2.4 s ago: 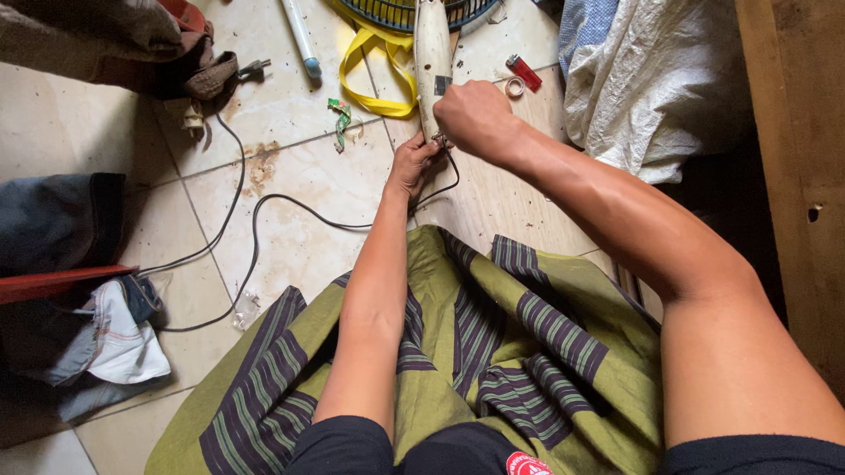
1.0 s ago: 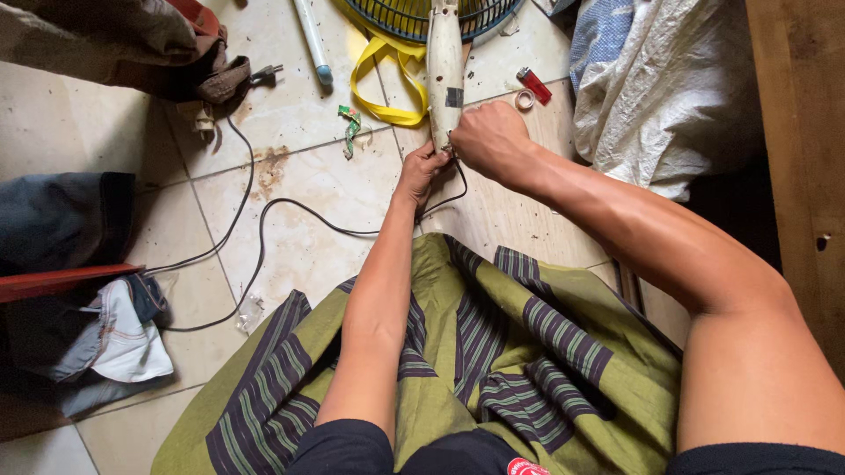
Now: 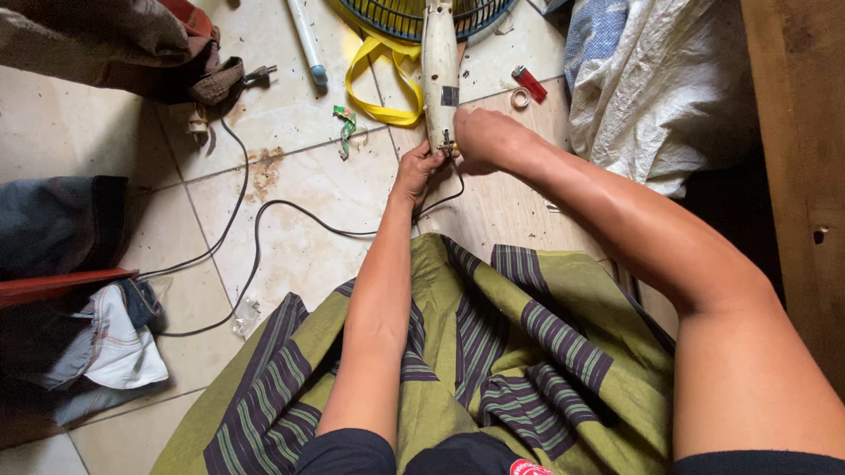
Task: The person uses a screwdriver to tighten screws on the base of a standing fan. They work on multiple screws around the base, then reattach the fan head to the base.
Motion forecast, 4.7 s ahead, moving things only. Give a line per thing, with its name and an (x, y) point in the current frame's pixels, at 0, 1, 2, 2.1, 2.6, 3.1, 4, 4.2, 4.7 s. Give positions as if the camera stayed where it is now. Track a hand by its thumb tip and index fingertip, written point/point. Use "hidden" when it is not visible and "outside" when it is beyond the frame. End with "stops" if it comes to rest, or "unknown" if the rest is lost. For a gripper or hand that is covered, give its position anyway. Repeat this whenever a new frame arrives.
left hand: (445, 154)/(448, 139) (447, 153)/(449, 142) (445, 152)/(451, 141) (444, 153)/(448, 138) (441, 154)/(449, 140) (434, 146)/(447, 137) stops
right hand: (466, 168)/(473, 131) (459, 139)/(463, 129) (474, 147)/(471, 126) (474, 130)/(473, 128) (468, 135)/(471, 125) (471, 129)/(469, 127) (473, 151)/(473, 150) (484, 153)/(485, 149) (463, 149)/(464, 148)

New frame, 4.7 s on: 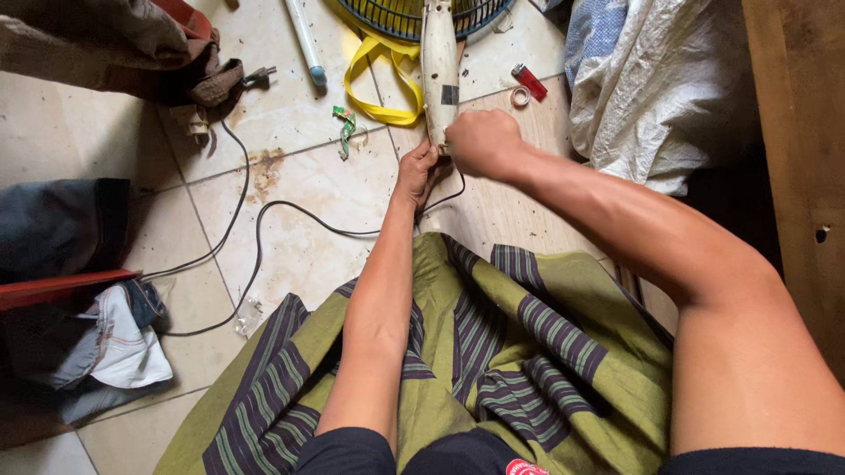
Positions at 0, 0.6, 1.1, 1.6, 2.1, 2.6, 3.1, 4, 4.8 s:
left hand: (436, 146)/(446, 137) (436, 146)/(445, 134) (437, 145)/(444, 134) (437, 146)/(445, 134) (437, 146)/(445, 135) (436, 145)/(445, 137) (434, 145)/(444, 139) (436, 146)/(445, 136) (437, 148)/(431, 123)
right hand: (466, 148)/(468, 147) (468, 147)/(471, 150) (471, 137)/(476, 140) (468, 136)/(470, 138) (466, 135)/(465, 129) (470, 142)/(465, 127) (463, 140)/(465, 137) (462, 153)/(468, 154) (459, 151)/(465, 155)

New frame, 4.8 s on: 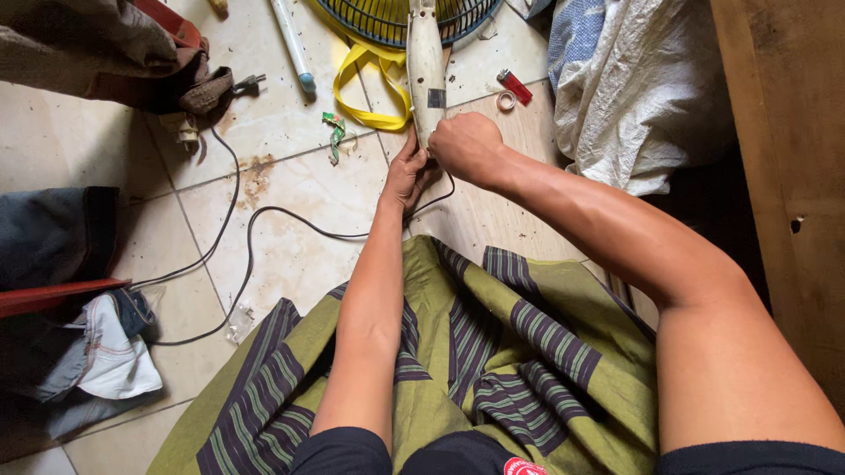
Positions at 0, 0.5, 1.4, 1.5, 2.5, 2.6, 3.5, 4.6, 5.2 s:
screwdriver with clear and yellow handle: hidden hidden (466, 76) (466, 75) hidden hidden (471, 88) (462, 113) (462, 113)
left hand: (427, 149)/(421, 125) (437, 113)/(420, 105) (432, 102)/(434, 97) (428, 101)/(422, 79) (422, 93)/(433, 78) (434, 96)/(431, 79) (433, 101)/(425, 76) (432, 101)/(420, 80) (439, 106)/(410, 77)
right hand: (448, 151)/(454, 155) (496, 62)/(480, 34) (450, 105)/(461, 76) (449, 103)/(460, 75) (443, 85)/(445, 80) (443, 88)/(447, 78) (454, 121)/(464, 101) (449, 78)/(449, 74) (442, 81)/(441, 80)

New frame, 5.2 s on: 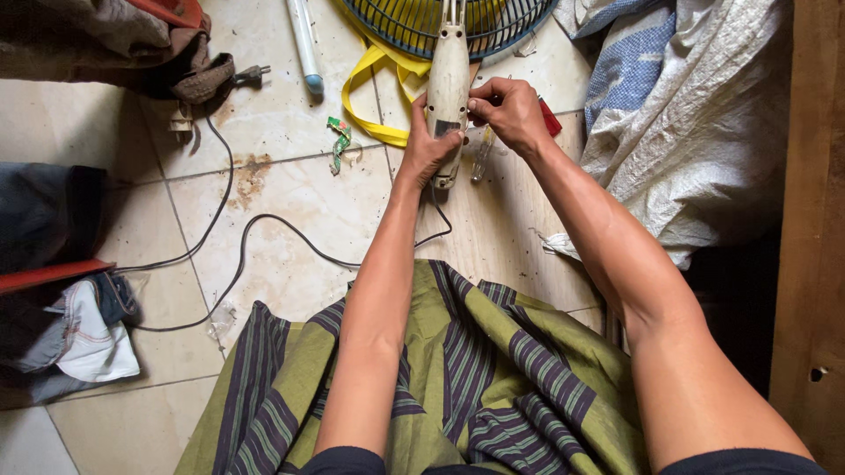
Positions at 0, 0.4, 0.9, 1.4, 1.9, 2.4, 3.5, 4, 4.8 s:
left hand: (464, 133)/(434, 88) (470, 141)/(431, 84) (474, 141)/(434, 88) (463, 135)/(441, 99) (454, 126)/(442, 103) (458, 142)/(456, 110) (470, 138)/(435, 99) (476, 140)/(442, 105) (475, 137)/(441, 106)
right hand: (470, 102)/(468, 99) (470, 103)/(472, 104) (471, 104)/(470, 103) (468, 123)/(468, 119) (464, 124)/(465, 120) (461, 123)/(462, 117) (460, 122)/(467, 116) (474, 128)/(469, 114) (476, 121)/(481, 117)

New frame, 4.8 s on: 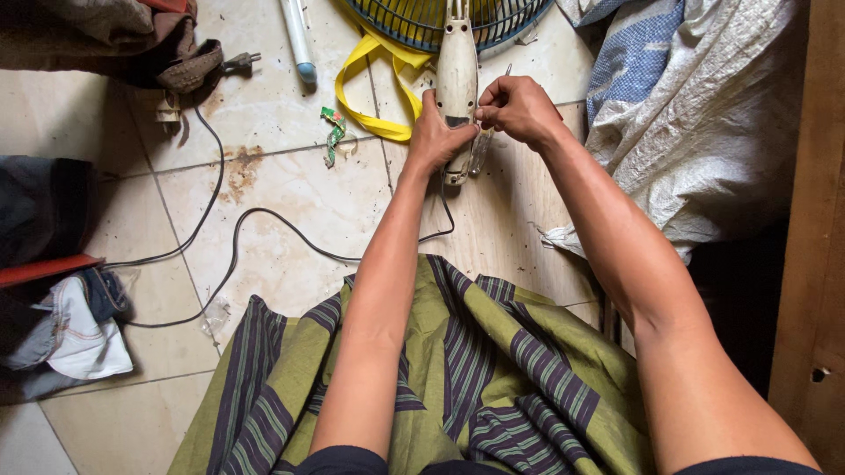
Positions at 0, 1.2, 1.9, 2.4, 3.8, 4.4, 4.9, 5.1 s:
screwdriver with clear and yellow handle: (485, 133) (485, 133) (485, 133) (485, 133) (514, 115) (501, 122) (490, 101) (489, 100)
left hand: (476, 128)/(441, 95) (462, 125)/(443, 93) (479, 122)/(446, 91) (477, 123)/(444, 90) (479, 116)/(448, 83) stops
right hand: (477, 111)/(482, 108) (472, 117)/(477, 119) (492, 94)/(487, 88) (483, 102)/(480, 97) (515, 126)/(516, 100) (507, 135)/(504, 114) (519, 124)/(511, 111) (512, 96)/(513, 97)

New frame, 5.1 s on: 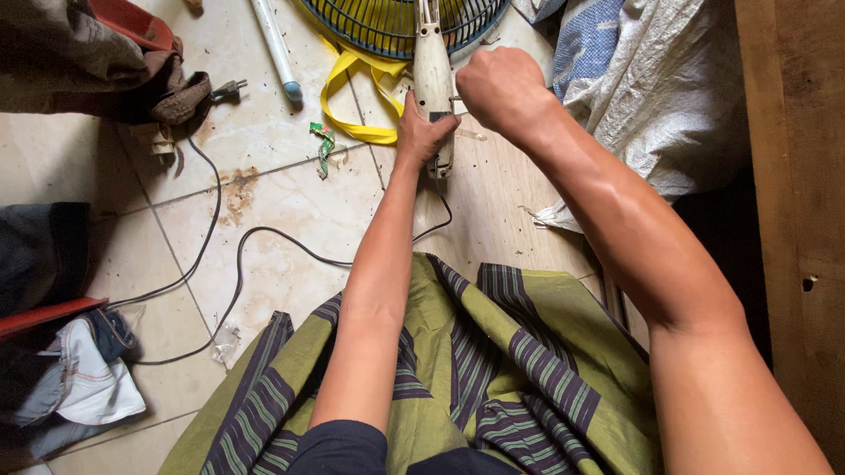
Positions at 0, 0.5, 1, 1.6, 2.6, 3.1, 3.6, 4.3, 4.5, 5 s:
right hand: (481, 90)/(482, 93) (477, 104)/(471, 98) (467, 94)/(464, 88) (468, 84)/(466, 85) (460, 116)/(467, 90) (459, 68)/(458, 66) (470, 84)/(464, 68) (461, 82)/(459, 74) (454, 99)/(453, 82) (457, 79)/(457, 79)

